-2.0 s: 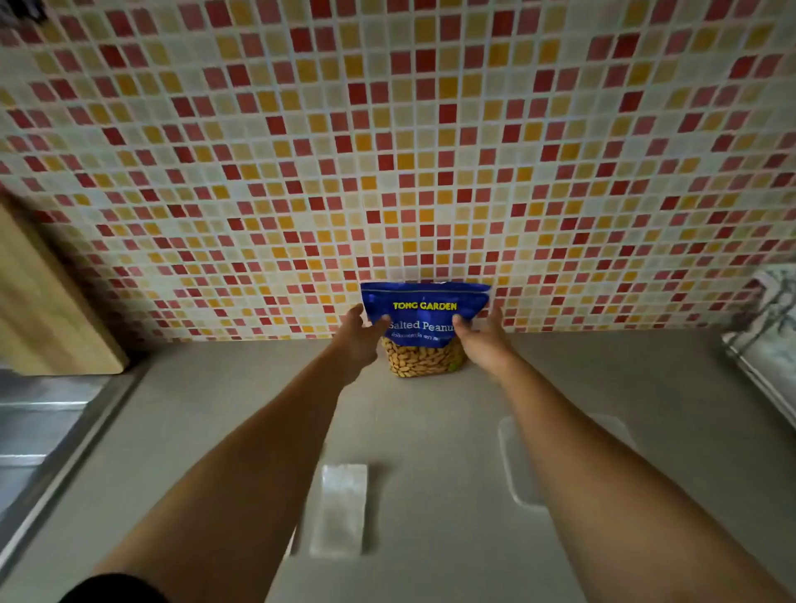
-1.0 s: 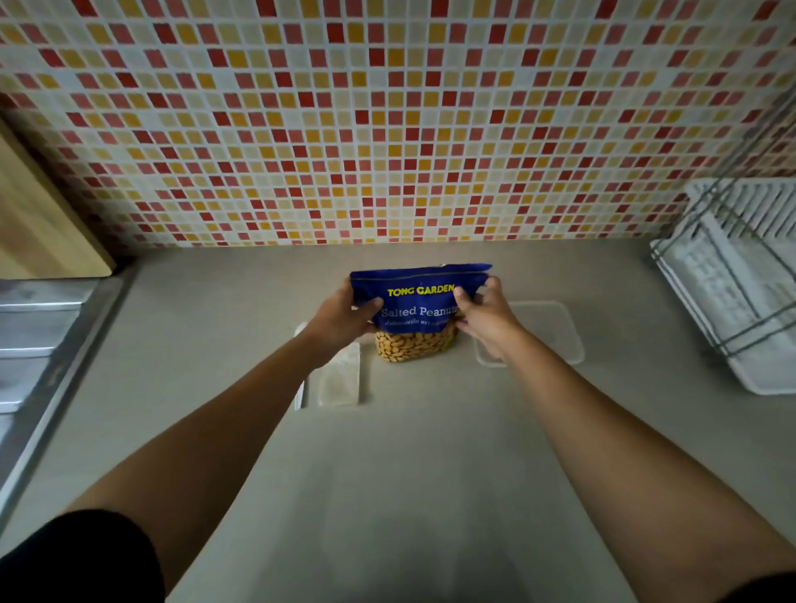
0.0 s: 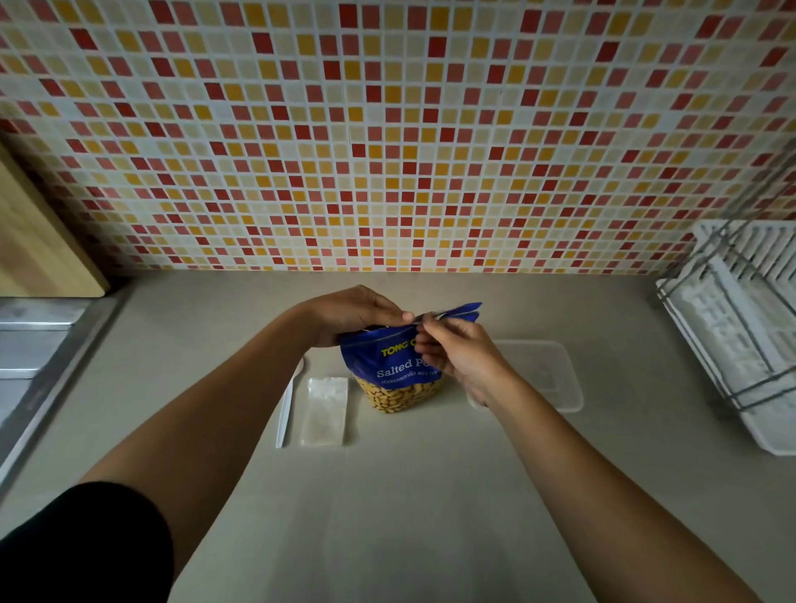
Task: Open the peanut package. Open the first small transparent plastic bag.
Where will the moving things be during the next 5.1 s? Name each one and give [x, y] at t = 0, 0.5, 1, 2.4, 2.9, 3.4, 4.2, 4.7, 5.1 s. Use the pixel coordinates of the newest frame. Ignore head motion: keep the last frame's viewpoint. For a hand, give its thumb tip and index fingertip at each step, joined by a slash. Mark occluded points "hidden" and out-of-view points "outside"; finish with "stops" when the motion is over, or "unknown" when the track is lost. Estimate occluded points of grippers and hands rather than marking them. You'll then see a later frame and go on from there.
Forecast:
small transparent zip bag: [325, 412] [325, 412] [325, 412] [325, 412] [326, 411] [328, 413] [358, 436] [374, 444] [407, 442]
left hand: [413, 318]/[410, 335] [404, 312]/[405, 321] [405, 284]/[402, 290] [318, 381]/[325, 370] [323, 423]/[322, 419] [306, 419]/[298, 401] [347, 443]/[334, 413] [357, 415]/[363, 396] [379, 430]/[378, 398]
right hand: [423, 318]/[417, 327] [424, 324]/[421, 336] [432, 328]/[428, 343] [423, 396]/[438, 378] [398, 463]/[416, 435] [397, 460]/[416, 431] [374, 426]/[371, 427] [385, 435]/[396, 403] [414, 436]/[432, 380]

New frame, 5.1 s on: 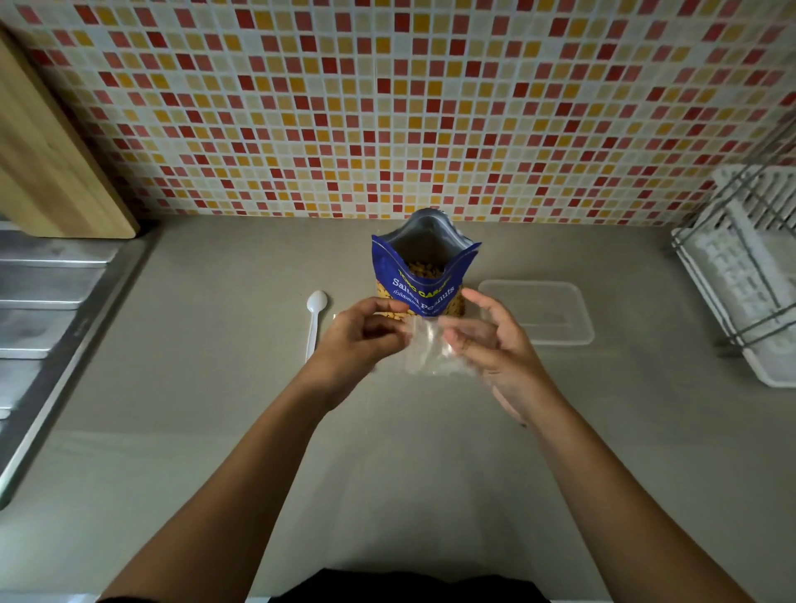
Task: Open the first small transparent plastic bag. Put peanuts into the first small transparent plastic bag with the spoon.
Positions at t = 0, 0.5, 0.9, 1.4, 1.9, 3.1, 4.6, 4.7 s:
white plastic spoon: [313, 327] [313, 327] [313, 327] [313, 327] [313, 327] [403, 229] [402, 239] [405, 239]
small transparent zip bag: [433, 347] [441, 328] [438, 334] [437, 345] [458, 328] [484, 260] [481, 266] [474, 264]
left hand: [407, 338]/[406, 309] [398, 317]/[373, 271] [423, 323]/[396, 283] [410, 328]/[396, 293] [308, 331]/[310, 343] [399, 209]/[395, 221] [398, 206]/[390, 214] [418, 231]/[411, 236]
right hand: [440, 340]/[455, 298] [497, 322]/[508, 292] [410, 367]/[438, 287] [412, 366]/[427, 314] [431, 335]/[453, 292] [459, 259]/[482, 237] [450, 273]/[468, 246] [444, 273]/[462, 246]

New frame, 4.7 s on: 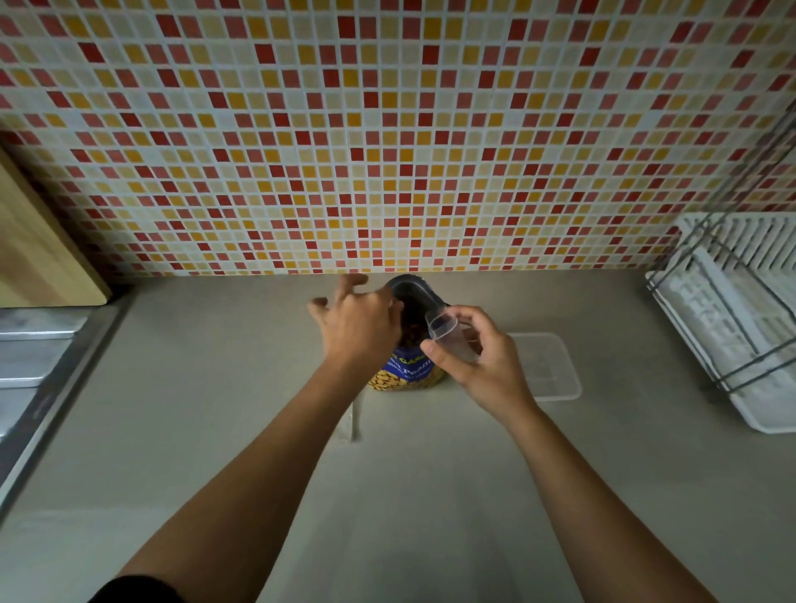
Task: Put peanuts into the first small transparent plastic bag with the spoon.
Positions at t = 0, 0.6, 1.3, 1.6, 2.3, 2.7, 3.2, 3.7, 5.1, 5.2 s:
white plastic spoon: [382, 312] [393, 310] [363, 305] [358, 283] [406, 241] [399, 278] [393, 309] [370, 303] [365, 275] [366, 274]
small transparent zip bag: [453, 337] [459, 340] [458, 329] [441, 322] [443, 315] [461, 321] [462, 322] [469, 318] [438, 317] [438, 316]
left hand: [396, 299]/[390, 302] [374, 280]/[378, 302] [318, 275]/[321, 281] [311, 247]/[308, 251] [381, 173]/[381, 188] [392, 291]/[383, 300] [375, 274]/[378, 288] [335, 267]/[343, 279] [323, 234]/[322, 241] [325, 231]/[327, 240]
right hand: [424, 345]/[440, 315] [432, 345]/[445, 316] [425, 336]/[450, 303] [411, 332]/[440, 298] [413, 309]/[437, 288] [433, 319]/[455, 298] [437, 321]/[455, 298] [438, 317]/[462, 290] [406, 329]/[434, 296] [404, 329]/[432, 294]

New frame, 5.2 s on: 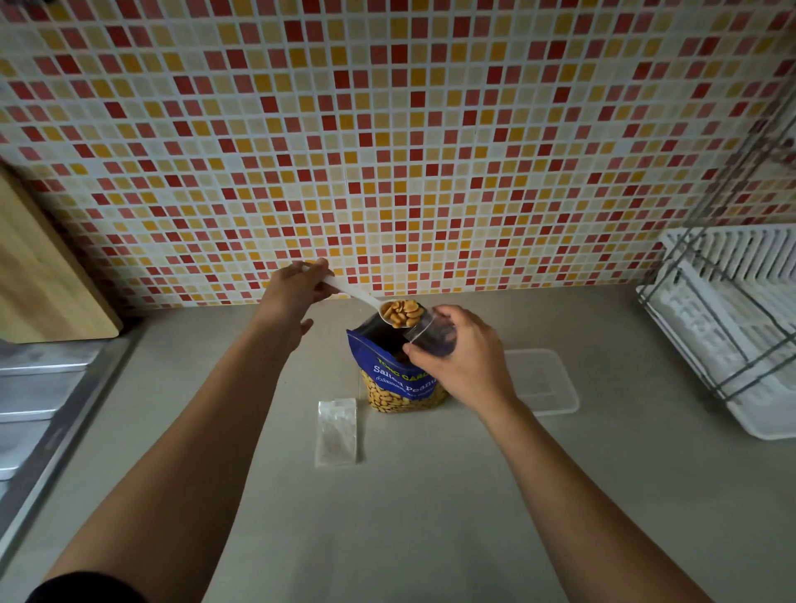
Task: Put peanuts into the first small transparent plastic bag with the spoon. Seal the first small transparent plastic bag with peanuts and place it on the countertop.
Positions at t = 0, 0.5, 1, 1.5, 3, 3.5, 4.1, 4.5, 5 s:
white plastic spoon: [364, 297] [397, 272] [372, 283] hidden [366, 335] stops
small transparent zip bag: [434, 334] [432, 331] [467, 338] [500, 356] [615, 480] [624, 493] [584, 495] stops
left hand: [326, 260]/[328, 267] [393, 219]/[395, 241] [356, 230]/[358, 243] [396, 315]/[384, 302] [579, 478]/[565, 481] [508, 458]/[504, 461] [330, 433]/[312, 443] [321, 440]/[307, 447] [321, 424]/[324, 423]
right hand: [402, 348]/[428, 314] [399, 332]/[429, 302] [437, 312]/[464, 302] [471, 289]/[500, 295] [576, 449]/[582, 449] [562, 430]/[559, 429] [411, 506]/[427, 473] [411, 503]/[427, 460] [398, 458]/[405, 439]

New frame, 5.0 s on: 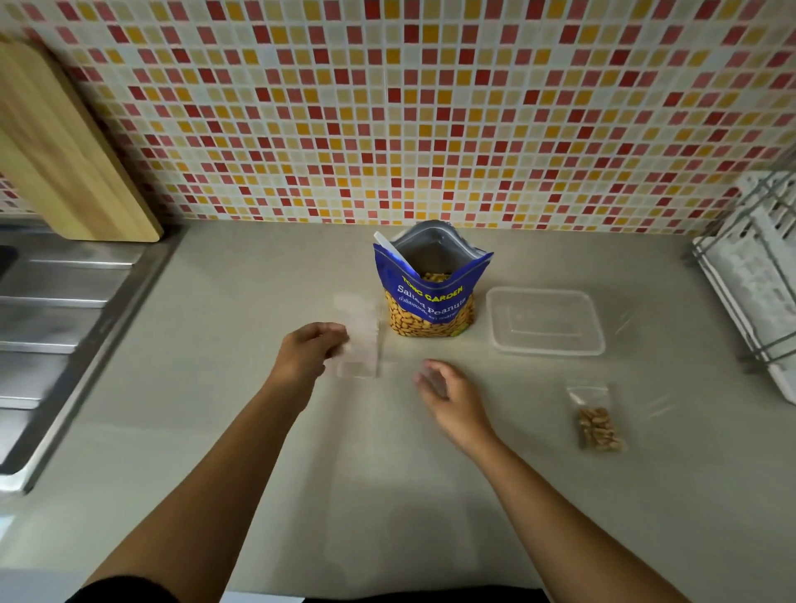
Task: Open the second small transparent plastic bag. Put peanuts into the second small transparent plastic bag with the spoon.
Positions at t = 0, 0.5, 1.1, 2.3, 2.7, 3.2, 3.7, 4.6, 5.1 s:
white plastic spoon: [397, 255] [397, 255] [397, 255] [397, 255] hidden hidden hidden [420, 262] [420, 258]
small transparent zip bag: [354, 338] [374, 313] [446, 291] [448, 275] [454, 263] [451, 269] [455, 268] [488, 266] [483, 266]
left hand: [343, 333]/[346, 333] [337, 287]/[355, 293] [401, 282]/[413, 272] [400, 261]/[413, 260] [406, 246]/[413, 249] [414, 255]/[427, 257] [420, 252]/[430, 254] [409, 233]/[402, 236] [410, 238]/[409, 247]
right hand: [414, 374]/[423, 360] [393, 314]/[396, 303] [455, 288]/[470, 258] [493, 267]/[514, 232] [448, 294]/[474, 220] [423, 296]/[444, 229] [428, 284]/[442, 231] [465, 267]/[487, 240] [460, 274]/[478, 247]

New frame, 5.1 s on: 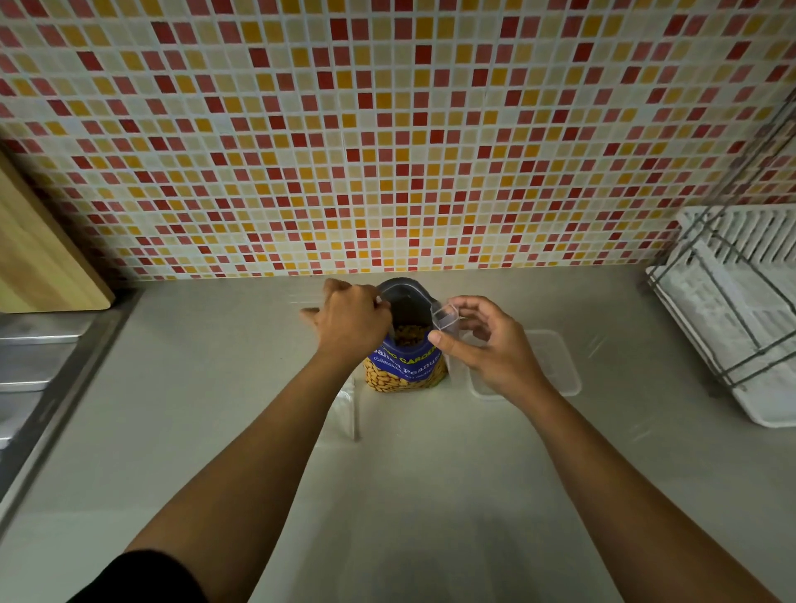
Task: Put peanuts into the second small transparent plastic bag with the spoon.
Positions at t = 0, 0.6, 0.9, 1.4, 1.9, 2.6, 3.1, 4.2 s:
white plastic spoon: [390, 316] [389, 309] [382, 305] [350, 287] [385, 253] [409, 323] [396, 308] [355, 270]
small transparent zip bag: [454, 323] [458, 329] [461, 326] [442, 314] [421, 305] [464, 332] [462, 332] [439, 315]
left hand: [378, 297]/[378, 305] [358, 279]/[366, 284] [344, 278]/[354, 283] [303, 258]/[301, 260] [368, 201]/[376, 218] [394, 292]/[391, 304] [377, 286]/[383, 291] [312, 237]/[313, 241]
right hand: [432, 336]/[448, 304] [437, 336]/[450, 306] [439, 334]/[453, 303] [412, 331]/[434, 291] [391, 313]/[417, 281] [440, 320]/[457, 294] [442, 323]/[457, 297] [413, 327]/[436, 287]

